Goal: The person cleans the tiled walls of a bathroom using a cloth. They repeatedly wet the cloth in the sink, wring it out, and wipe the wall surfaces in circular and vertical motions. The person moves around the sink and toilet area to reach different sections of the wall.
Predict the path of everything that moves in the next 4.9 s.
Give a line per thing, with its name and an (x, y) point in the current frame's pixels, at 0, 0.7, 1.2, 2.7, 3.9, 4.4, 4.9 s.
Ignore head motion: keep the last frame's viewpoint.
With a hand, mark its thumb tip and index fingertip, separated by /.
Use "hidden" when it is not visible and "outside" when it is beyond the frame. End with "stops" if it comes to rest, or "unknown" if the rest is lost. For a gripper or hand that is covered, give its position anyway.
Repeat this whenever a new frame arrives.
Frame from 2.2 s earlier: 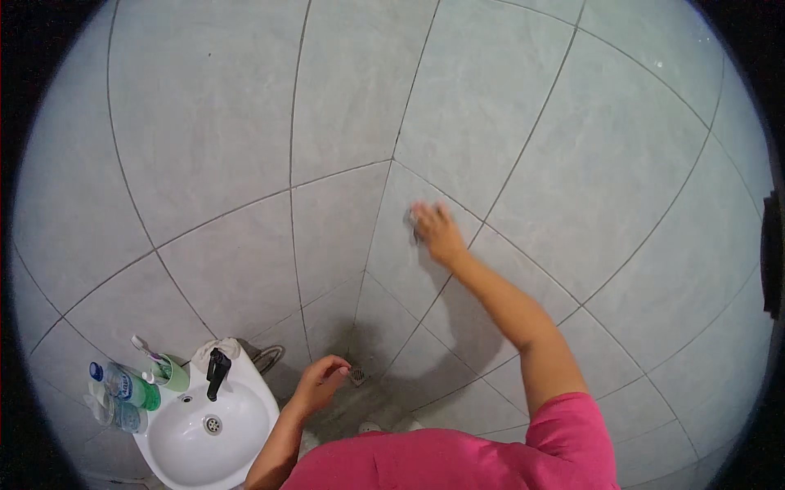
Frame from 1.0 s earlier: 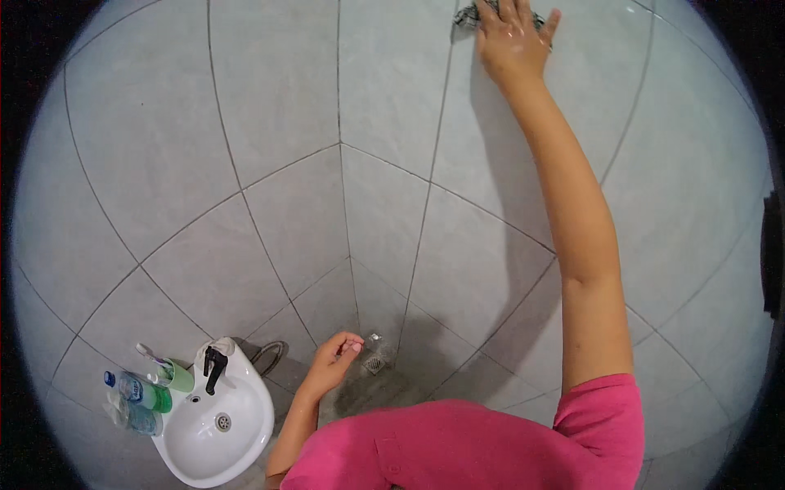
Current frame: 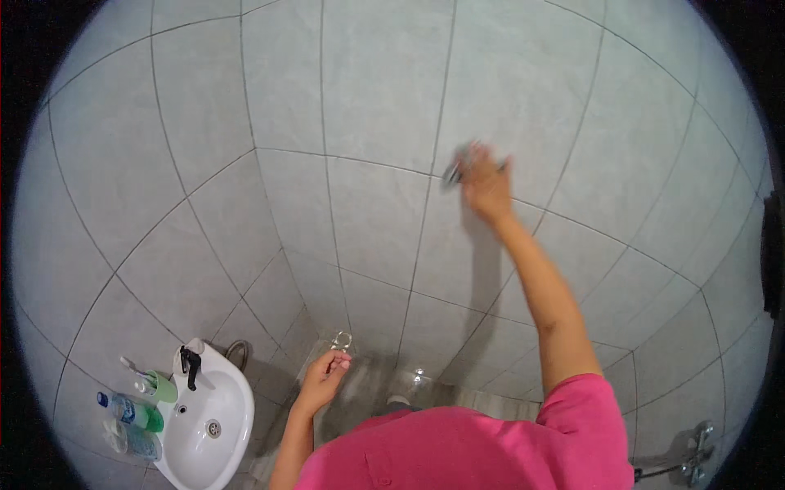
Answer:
green and white checked cloth: (467, 167) (580, 153) (674, 161) (646, 282) (616, 209) (544, 254) (459, 241)
left hand: (349, 363)/(350, 360) (412, 353)/(413, 352) (489, 348)/(488, 346) (551, 345)/(547, 345) (514, 345)/(508, 344) (482, 345)/(479, 344) (434, 322)/(430, 321)
right hand: (474, 179)/(465, 159) (579, 163)/(586, 139) (666, 176)/(673, 156) (638, 284)/(658, 273) (599, 222)/(609, 206) (540, 268)/(533, 254) (464, 256)/(450, 240)

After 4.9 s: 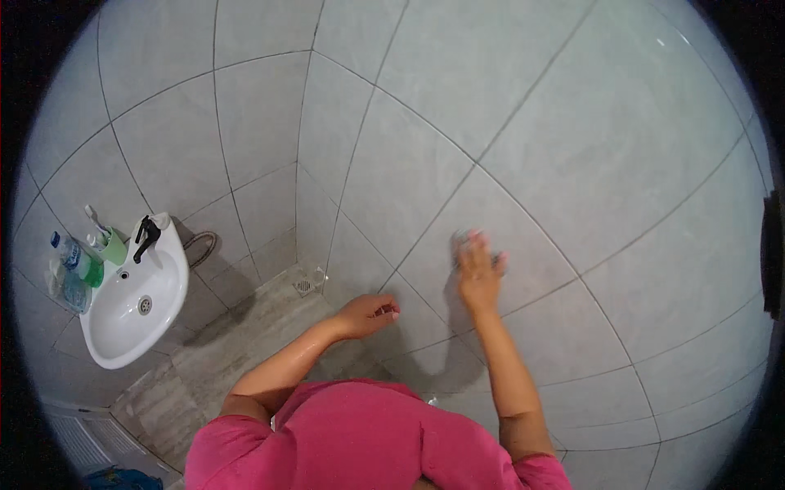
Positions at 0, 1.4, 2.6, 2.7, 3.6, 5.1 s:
green and white checked cloth: (471, 247) (530, 42) (327, 125) (339, 203) (437, 287) (700, 341)
left hand: (397, 317)/(394, 313) (282, 265)/(285, 263) (266, 275)/(268, 275) (262, 277)/(265, 277) (314, 268)/(317, 268) (472, 369)/(470, 368)
right hand: (467, 266)/(462, 242) (484, 40)/(507, 18) (325, 138)/(319, 126) (341, 213)/(336, 202) (438, 300)/(433, 281) (690, 339)/(713, 347)

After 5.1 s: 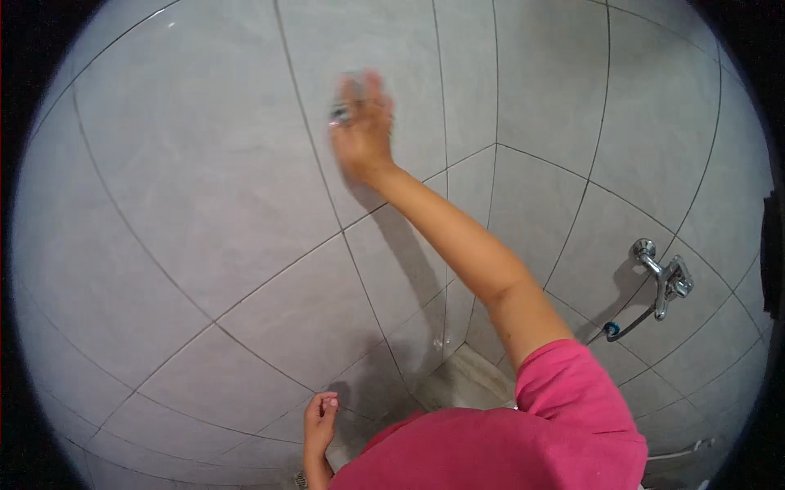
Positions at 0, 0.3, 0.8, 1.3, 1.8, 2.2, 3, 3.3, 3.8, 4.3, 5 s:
green and white checked cloth: (351, 103) (440, 50) (424, 288) (499, 190) (461, 184) (455, 274) (371, 351) (327, 342) (296, 387) (174, 318) (153, 337)
left hand: (335, 400)/(336, 398) (342, 389)/(344, 385) (317, 395)/(320, 392) (323, 394)/(326, 393) (355, 378)/(356, 376) (362, 380)/(362, 378) (289, 444)/(292, 440) (256, 466)/(259, 463) (244, 481)/(247, 477) (248, 485)/(251, 481) outside
right hand: (345, 120)/(364, 79) (418, 61)/(442, 35) (430, 264)/(438, 269) (459, 200)/(473, 191) (454, 183)/(475, 173) (454, 266)/(461, 262) (372, 340)/(379, 338) (325, 332)/(343, 331) (290, 399)/(285, 377) (182, 340)/(152, 322) (158, 362)/(136, 339)

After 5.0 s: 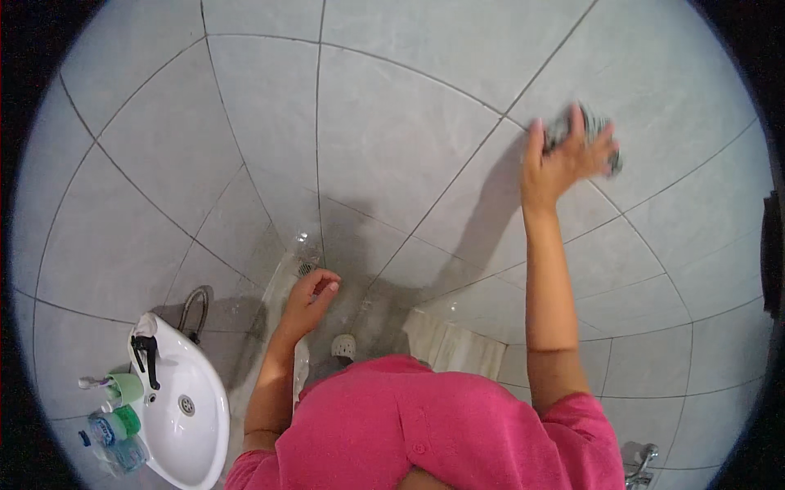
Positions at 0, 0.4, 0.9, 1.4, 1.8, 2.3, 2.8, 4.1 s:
green and white checked cloth: (581, 138) (432, 243) (466, 62) (427, 226) (535, 274) (548, 327) (472, 354) (196, 373)
left hand: (336, 287)/(336, 282) (324, 295)/(327, 290) (308, 301)/(308, 295) (328, 294)/(331, 290) (407, 303)/(410, 300) (429, 330)/(429, 323) (342, 408)/(337, 399) (177, 398)/(169, 392)
right hand: (523, 131)/(561, 109) (436, 258)/(426, 244) (435, 90)/(421, 59) (429, 241)/(420, 230) (538, 276)/(534, 262) (569, 318)/(556, 306) (490, 329)/(473, 333) (182, 359)/(182, 368)

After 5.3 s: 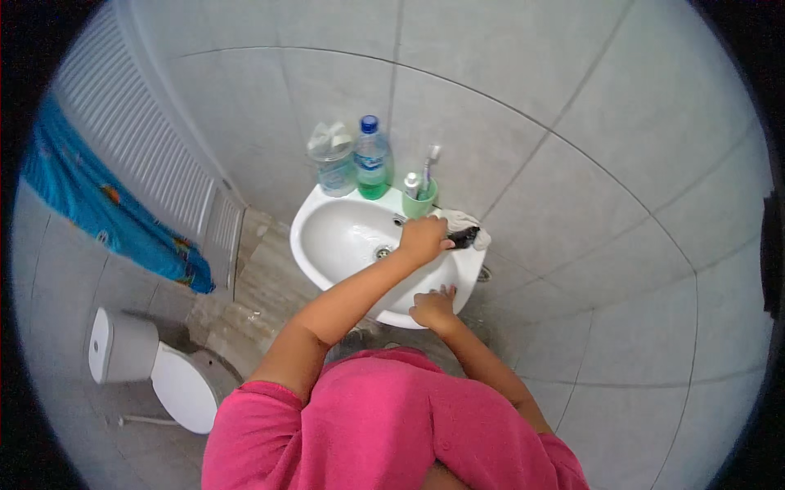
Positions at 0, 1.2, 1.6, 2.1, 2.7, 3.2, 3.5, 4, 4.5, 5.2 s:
green and white checked cloth: hidden hidden (173, 480) outside (124, 438) (110, 428) (110, 425) (111, 422) (115, 428) (96, 344)
black faucet with lever handle: (462, 238) (392, 336) hidden hidden hidden hidden hidden hidden hidden hidden
left hand: (450, 245)/(437, 235) (204, 426)/(206, 426) outside/(193, 483) outside (103, 443)/(109, 441) (100, 436)/(107, 438) (94, 427)/(100, 433) (94, 434)/(101, 440) (90, 440)/(99, 445) (138, 421)/(141, 420)
right hand: (413, 310)/(419, 305) (187, 350)/(202, 352) (164, 478)/(163, 479) (160, 484)/(149, 484) (121, 424)/(116, 423) (105, 430)/(103, 427) (104, 421)/(100, 417) (118, 411)/(118, 408) (131, 413)/(132, 413) (85, 320)/(90, 338)

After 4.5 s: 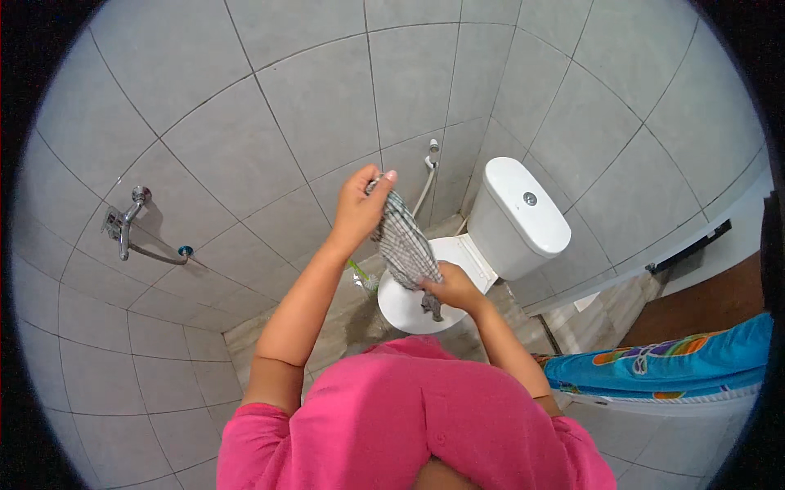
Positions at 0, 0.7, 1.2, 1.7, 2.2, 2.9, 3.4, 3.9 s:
green and white checked cloth: (406, 245) (537, 269) (567, 292) (719, 187) hidden hidden (694, 202) (746, 163)
left hand: (394, 176)/(381, 193) (411, 261)/(412, 263) (432, 238)/(433, 240) (472, 214)/(474, 215) (519, 199)/(517, 205) (506, 207)/(505, 208) stops
right hand: (422, 283)/(423, 270) (577, 270)/(550, 251) (601, 287)/(594, 283) (731, 187)/(731, 186) unknown

